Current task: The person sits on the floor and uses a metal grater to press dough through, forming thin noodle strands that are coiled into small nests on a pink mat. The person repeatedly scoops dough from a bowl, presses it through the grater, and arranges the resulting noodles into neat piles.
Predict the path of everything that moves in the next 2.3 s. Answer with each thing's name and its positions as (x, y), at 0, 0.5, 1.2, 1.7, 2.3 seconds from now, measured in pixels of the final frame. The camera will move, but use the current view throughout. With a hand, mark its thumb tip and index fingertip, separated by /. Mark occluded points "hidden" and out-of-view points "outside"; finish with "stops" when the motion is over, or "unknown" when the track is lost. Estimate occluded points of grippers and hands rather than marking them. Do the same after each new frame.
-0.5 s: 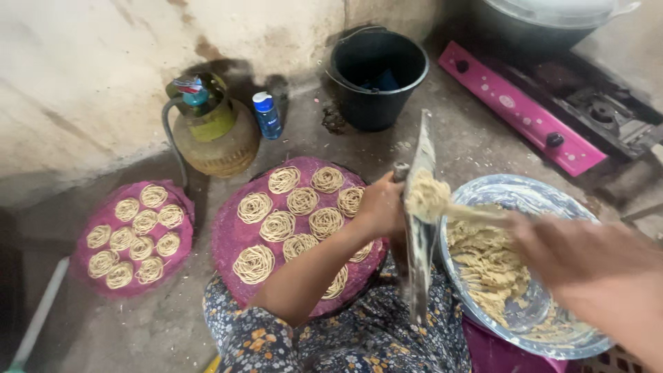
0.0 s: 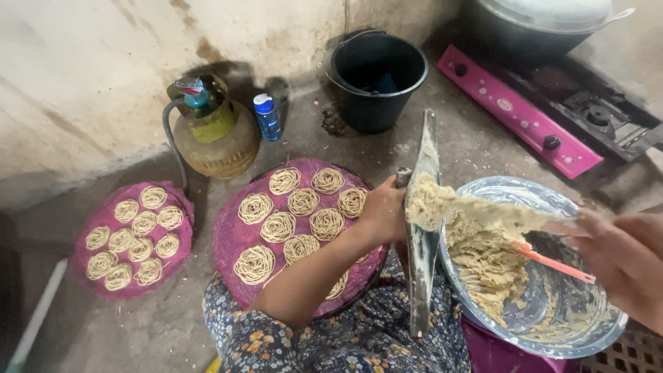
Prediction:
metal noodle press: (423, 223) (413, 216) (416, 222) (398, 218) (410, 234)
dough-coated wooden spatula: (513, 218) (487, 217) (473, 195) (485, 228) (521, 230)
lump of dough: (429, 203) (418, 196) (423, 187) (431, 199) (418, 215)
left hand: (421, 218)/(421, 191) (412, 212)/(409, 188) (415, 205)/(413, 188) (402, 211)/(400, 193) (411, 227)/(409, 207)
right hand: (579, 251)/(571, 225) (552, 244)/(546, 212) (489, 221)/(501, 208) (522, 263)/(515, 247) (461, 231)/(460, 214)

